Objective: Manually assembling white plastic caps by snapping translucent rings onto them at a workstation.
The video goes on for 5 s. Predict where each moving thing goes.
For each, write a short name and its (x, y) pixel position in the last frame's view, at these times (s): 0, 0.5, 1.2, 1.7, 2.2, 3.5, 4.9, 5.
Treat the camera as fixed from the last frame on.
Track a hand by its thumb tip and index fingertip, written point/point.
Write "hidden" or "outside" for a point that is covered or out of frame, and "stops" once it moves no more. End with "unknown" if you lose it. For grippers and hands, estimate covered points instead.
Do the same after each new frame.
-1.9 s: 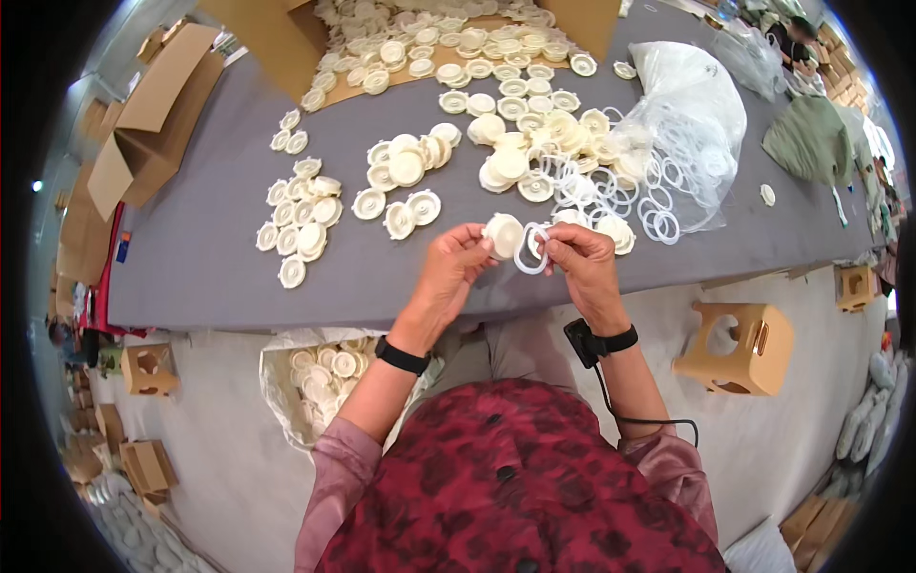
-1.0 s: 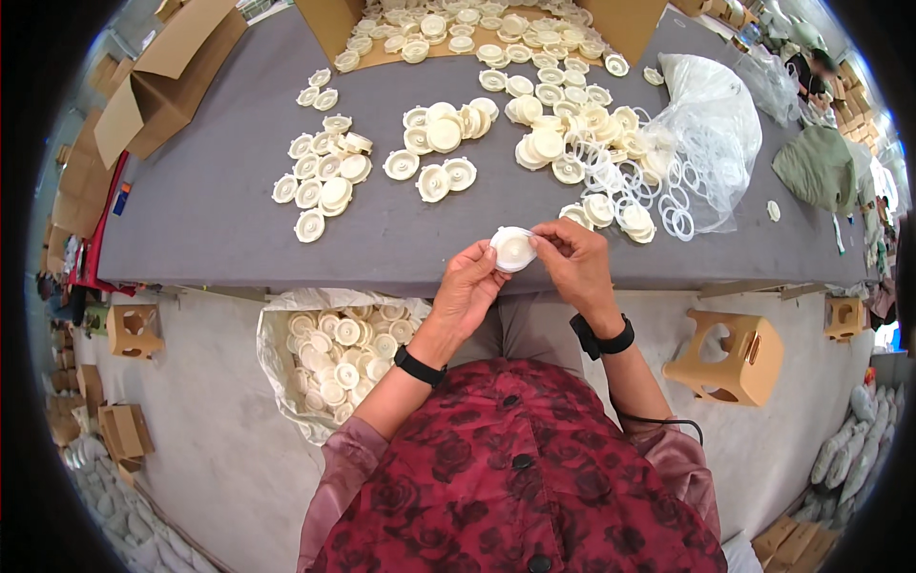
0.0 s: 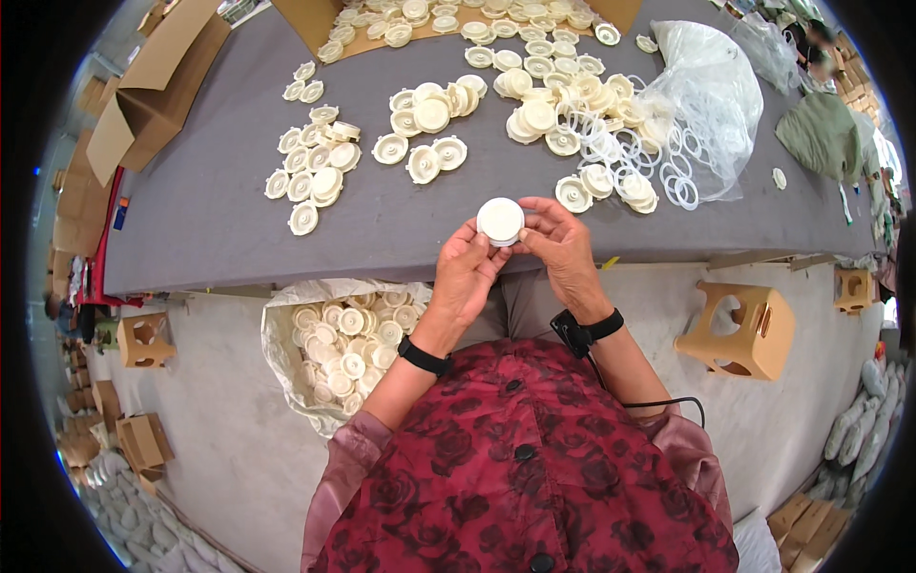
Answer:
white plastic cap: (499, 221) (503, 218) (502, 223) (500, 250) (500, 268) (496, 268) (511, 255) (510, 256)
translucent plastic ring: (501, 225) (503, 221) (502, 226) (500, 250) (500, 267) (496, 268) (511, 255) (510, 256)
left hand: (486, 231)/(493, 217) (501, 237)/(487, 202) (494, 240)/(482, 203) (480, 258)/(486, 222) (496, 264)/(498, 215) (499, 269)/(502, 254) stops
right hand: (523, 227)/(520, 210) (522, 231)/(523, 215) (518, 240)/(519, 218) (523, 245)/(516, 233) (519, 254)/(509, 247) (514, 259)/(505, 246) (536, 240)/(529, 232) (536, 242)/(529, 234)

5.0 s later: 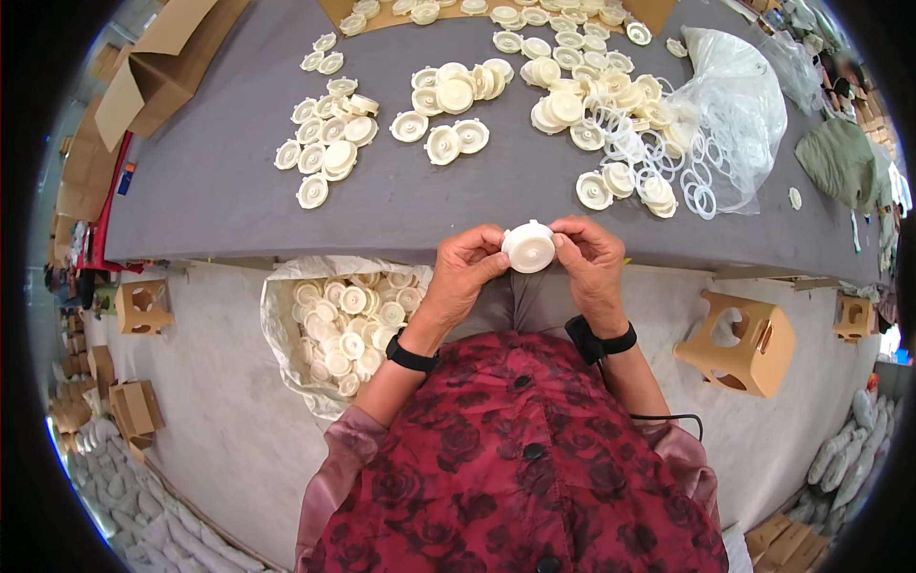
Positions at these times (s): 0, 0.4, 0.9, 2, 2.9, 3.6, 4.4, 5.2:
white plastic cap: (528, 246) (516, 267) hidden hidden hidden hidden hidden hidden
translucent plastic ring: (528, 246) (516, 267) hidden hidden hidden hidden hidden hidden
white plastic cap: (617, 179) (617, 179) (622, 176) (495, 182) (518, 211) (520, 214) (522, 229) (513, 216)
translucent plastic ring: hidden hidden hidden hidden (570, 188) (535, 230) (524, 229) (513, 220)
left hand: (511, 254)/(513, 241) (504, 271)/(505, 264) (393, 313)/(395, 286) (472, 192)/(480, 185) (503, 213)/(508, 209) (493, 213)/(515, 207) (508, 236)/(514, 223) (494, 226)/(503, 210)
right hand: (556, 235)/(549, 226) (530, 259)/(529, 250) (595, 211)/(599, 201) (612, 190)/(614, 183) (587, 184)/(582, 185) (545, 218)/(540, 217) (546, 215)/(545, 215) (536, 226)/(531, 215)

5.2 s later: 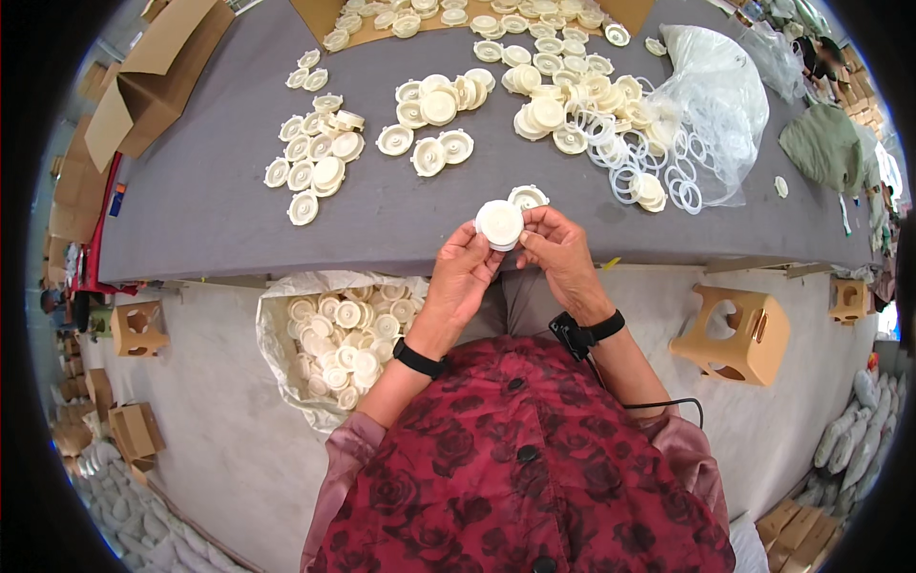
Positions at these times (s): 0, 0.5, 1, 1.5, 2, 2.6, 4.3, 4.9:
white plastic cap: (499, 223) (495, 222) (498, 223) (499, 246) (514, 235) (499, 266) hidden hidden
translucent plastic ring: (499, 228) (495, 225) (497, 225) (499, 246) (514, 235) (499, 265) hidden hidden
left hand: (481, 234)/(489, 218) (501, 244)/(477, 210) (489, 243)/(473, 212) (480, 254)/(477, 223) (499, 249)/(500, 216) (483, 263)/(496, 251) (497, 249)/(501, 225) (503, 208)/(502, 207)
right hand: (522, 232)/(517, 222) (515, 236)/(516, 218) (510, 243)/(513, 222) (525, 238)/(517, 221) (539, 228)/(529, 217) (521, 256)/(511, 245) (609, 197)/(615, 194) (612, 179)/(614, 179)

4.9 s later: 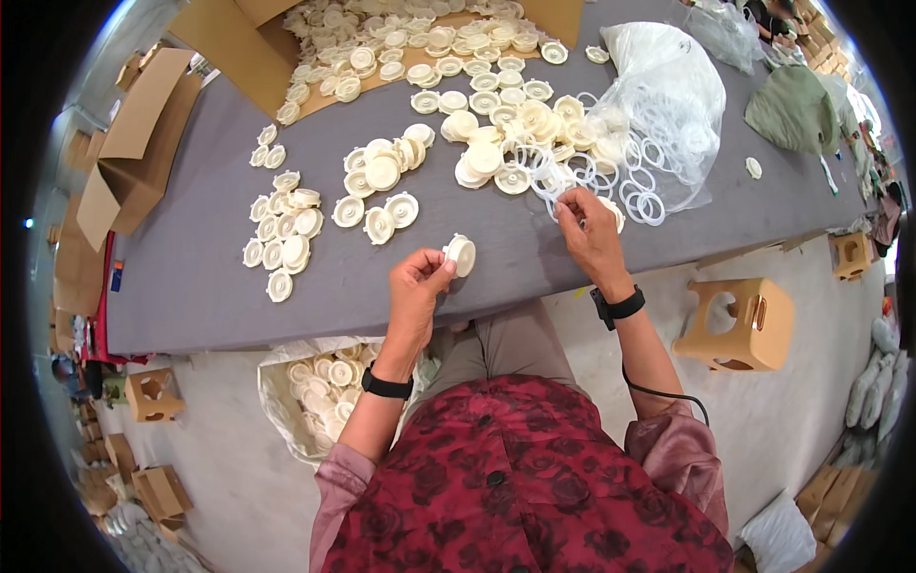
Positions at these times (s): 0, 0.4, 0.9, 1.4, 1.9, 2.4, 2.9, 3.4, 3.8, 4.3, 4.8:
white plastic cap: (459, 255) (477, 272) (462, 274) (462, 286) (464, 301) (468, 318) (456, 319) (463, 323) (463, 298) (456, 307) (458, 325)
translucent plastic ring: (561, 205) (499, 237) (463, 277) (464, 286) (465, 299) (469, 317) (458, 318) (465, 323) (465, 297) (458, 306) (460, 324)
left hand: (453, 263)/(453, 261) (469, 275)/(472, 270) (450, 274)/(459, 274) (444, 290)/(451, 281) (444, 307)/(450, 302) (452, 315)/(458, 315) (431, 300)/(447, 308) (450, 300)/(462, 299) (441, 308)/(448, 292) (435, 306)/(442, 292) (446, 312)/(454, 305)
right hand: (559, 210)/(562, 210) (511, 253)/(510, 245) (484, 296)/(475, 291) (492, 280)/(491, 275) (495, 294)/(483, 275) (488, 297)/(488, 299) (478, 309)/(470, 301) (481, 306)/(471, 301) (491, 294)/(483, 275) (481, 304)/(477, 294) (477, 311)/(469, 304)

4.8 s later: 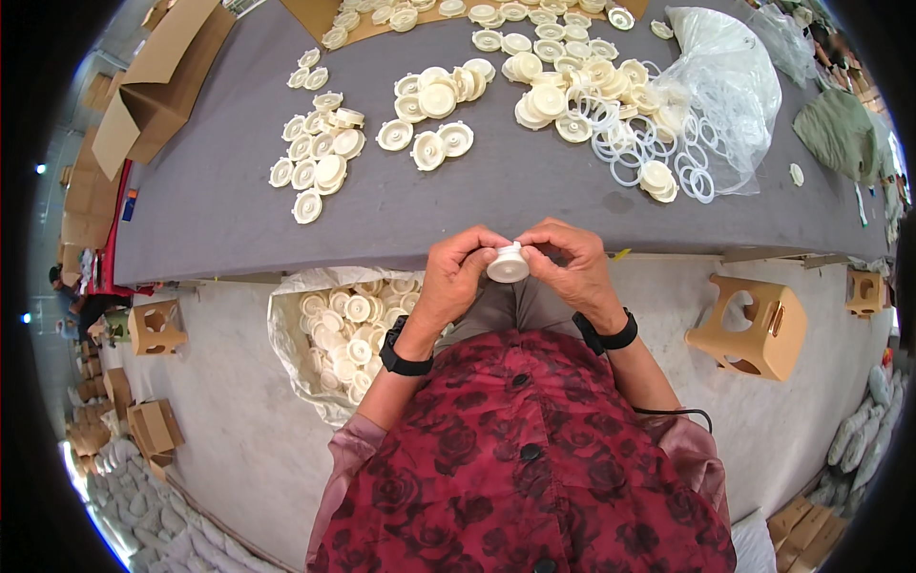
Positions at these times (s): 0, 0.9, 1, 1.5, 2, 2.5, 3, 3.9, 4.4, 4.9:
white plastic cap: (548, 100) (548, 100) (548, 100) (548, 100) (548, 100) (548, 100) (548, 100) (548, 100) (545, 95) (532, 136)
translucent plastic ring: hidden hidden hidden hidden hidden hidden hidden (622, 174) (580, 191) (580, 196)
left hand: (492, 249)/(502, 243) (489, 255)/(497, 247) (491, 257)/(499, 248) (503, 242)/(509, 227) (496, 260)/(500, 246) (503, 267)/(511, 259) (492, 257)/(495, 248) (429, 291)/(430, 263) (547, 117)/(541, 86) (529, 137)/(520, 122)
right hand: (528, 252)/(520, 243) (537, 245)/(528, 234) (533, 249)/(523, 239) (534, 241)/(525, 232) (539, 244)/(529, 235) (522, 255)/(517, 246) (537, 245)/(531, 237) (620, 193)/(619, 189) (600, 184)/(595, 181) (598, 186)/(591, 182)

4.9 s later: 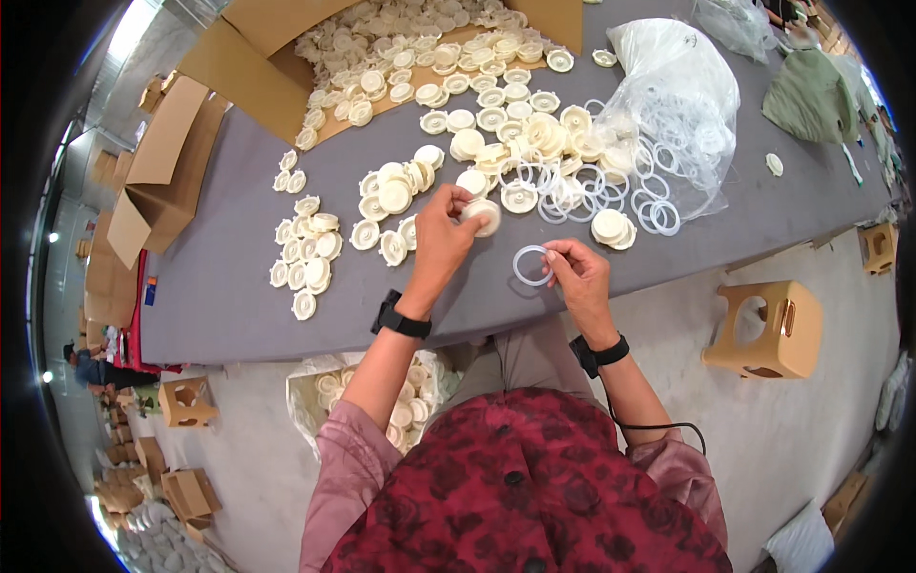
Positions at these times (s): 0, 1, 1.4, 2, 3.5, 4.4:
white plastic cap: (481, 216) (487, 301) (477, 310) (473, 297) (469, 311) (470, 347)
translucent plastic ring: (534, 265) (494, 304) (481, 308) (476, 299) (472, 310) (472, 343)
left hand: (480, 216)/(469, 204) (478, 299)/(486, 292) (467, 309)/(475, 298) (454, 300)/(467, 289) (449, 322)/(457, 296) (466, 332)/(475, 332)
right hand: (549, 252)/(542, 249) (503, 282)/(502, 285) (499, 293)/(497, 292) (493, 307)/(489, 284) (494, 312)/(491, 297) (488, 332)/(479, 320)

